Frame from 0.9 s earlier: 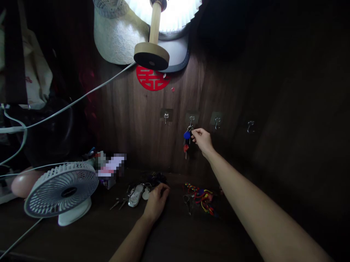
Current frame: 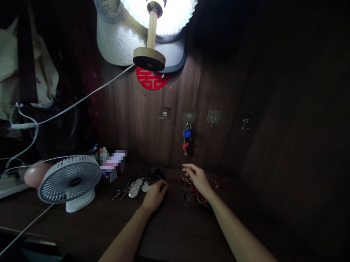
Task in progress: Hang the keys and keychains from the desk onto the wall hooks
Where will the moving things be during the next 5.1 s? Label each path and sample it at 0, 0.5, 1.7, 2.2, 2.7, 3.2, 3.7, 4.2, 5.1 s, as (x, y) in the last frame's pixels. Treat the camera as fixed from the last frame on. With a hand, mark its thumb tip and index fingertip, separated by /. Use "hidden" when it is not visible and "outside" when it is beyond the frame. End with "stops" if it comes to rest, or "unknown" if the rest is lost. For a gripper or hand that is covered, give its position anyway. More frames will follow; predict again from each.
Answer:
small bunch of black keys: hidden hidden (174, 184) (172, 186) (172, 189) (174, 193) (174, 193) (177, 193) (182, 192)
left hand: (166, 186)/(169, 188) (165, 186)/(169, 188) (177, 205)/(178, 198) (174, 193)/(173, 191) (173, 193)/(175, 191) (172, 186)/(173, 183) (173, 186)/(171, 182) (174, 185)/(175, 182) (177, 198)/(181, 188)
right hand: (186, 168)/(182, 166) (199, 179)/(195, 178) (190, 185)/(184, 186) (189, 186)/(183, 187) (189, 186)/(184, 187) (186, 187)/(180, 187) (179, 189)/(177, 192) (179, 186)/(180, 191) (184, 184)/(185, 186)

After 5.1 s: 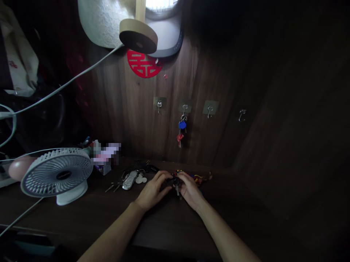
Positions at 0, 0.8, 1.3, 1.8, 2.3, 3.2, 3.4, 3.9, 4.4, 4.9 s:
small bunch of black keys: (175, 183) (168, 184) (168, 188) (168, 187) (199, 154) (205, 132) stops
left hand: (170, 188)/(174, 179) (164, 177)/(164, 177) (165, 177)/(164, 177) (162, 176)/(164, 176) (161, 177)/(162, 181) (162, 177)/(162, 182) (162, 177)/(163, 181) (162, 177)/(162, 181) (161, 178)/(162, 181) (151, 173)/(153, 169)
right hand: (178, 175)/(179, 177) (172, 177)/(172, 181) (170, 183)/(167, 180) (170, 180)/(170, 183) (200, 144)/(200, 147) (206, 122)/(206, 124) (206, 128)/(205, 128) (199, 149)/(195, 149) (176, 169)/(173, 171) (169, 180)/(166, 184)

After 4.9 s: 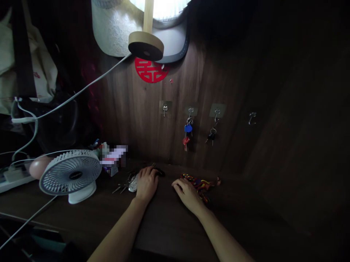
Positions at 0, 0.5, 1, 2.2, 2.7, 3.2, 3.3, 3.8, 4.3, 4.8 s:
black car key fob: (160, 172) (163, 170) (171, 182) (170, 185) (168, 184) (167, 182) (169, 181) (206, 162) (221, 133) (216, 128)
left hand: (157, 176)/(159, 173) (157, 179)/(160, 174) (168, 187)/(173, 184) (176, 191)/(175, 179) (174, 186)/(173, 180) (172, 182)/(172, 179) (171, 181)/(171, 176) (169, 184)/(172, 184) stops
right hand: (175, 184)/(172, 188) (175, 185)/(172, 189) (177, 184)/(173, 184) (176, 179)/(176, 184) (178, 177)/(178, 181) (180, 179)/(175, 177) (183, 177)/(178, 174) (212, 159)/(211, 152) (225, 131)/(224, 123) (223, 127)/(215, 117)

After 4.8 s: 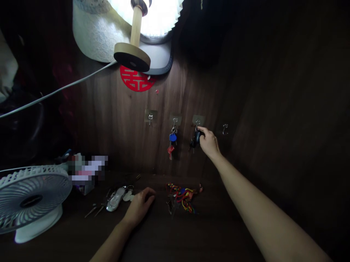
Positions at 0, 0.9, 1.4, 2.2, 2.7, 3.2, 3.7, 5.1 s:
keychain with white fob and tags: (116, 199) (116, 199) (116, 199) (116, 199) (110, 204) (126, 197) (126, 203) (156, 202)
left hand: (153, 196)/(156, 196) (153, 196)/(155, 196) (153, 197)/(156, 197) (152, 194)/(155, 194) (131, 191)/(131, 188) (148, 201)/(151, 200) (148, 199)/(150, 196) (153, 195)/(154, 196)
right hand: (202, 137)/(196, 127) (203, 142)/(195, 132) (198, 157)/(190, 149) (168, 191)/(160, 188) (166, 199)/(156, 199) (166, 199)/(156, 199) (165, 199)/(156, 199) (162, 191)/(161, 183)

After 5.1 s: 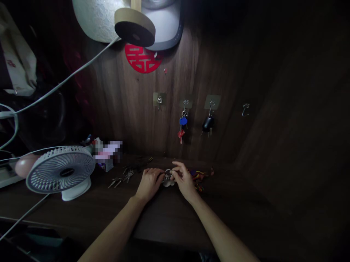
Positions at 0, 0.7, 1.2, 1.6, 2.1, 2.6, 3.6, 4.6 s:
keychain with white fob and tags: (167, 180) (165, 178) (166, 177) (174, 171) (207, 144) (213, 129) (211, 132) (211, 132)
right hand: (173, 171)/(172, 164) (173, 172)/(170, 163) (170, 174)/(168, 161) (180, 165)/(176, 154) (212, 136)/(210, 125) (220, 119)/(214, 107) (217, 128)/(211, 114) (206, 169)/(199, 163)

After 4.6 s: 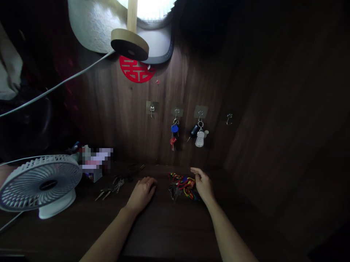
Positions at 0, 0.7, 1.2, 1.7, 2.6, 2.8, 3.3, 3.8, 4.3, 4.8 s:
keys with multicolored braided cord: (184, 186) (185, 187) (187, 189) (183, 189) (174, 194) (172, 192) (169, 192) (168, 194) (167, 193) (166, 195)
left hand: (153, 187)/(157, 186) (164, 193)/(165, 192) (161, 188)/(161, 187) (169, 198)/(170, 198) (162, 193)/(167, 184) (159, 188)/(159, 187) (154, 183)/(151, 187) (165, 187)/(165, 184) (166, 187)/(166, 181) (161, 180)/(161, 187)
right hand: (197, 176)/(190, 170) (186, 179)/(179, 175) (191, 174)/(188, 170) (194, 173)/(191, 171) (181, 181)/(175, 174) (176, 183)/(170, 175) (175, 185)/(171, 174) (170, 182)/(167, 171) (170, 181)/(166, 167) (173, 177)/(171, 168)

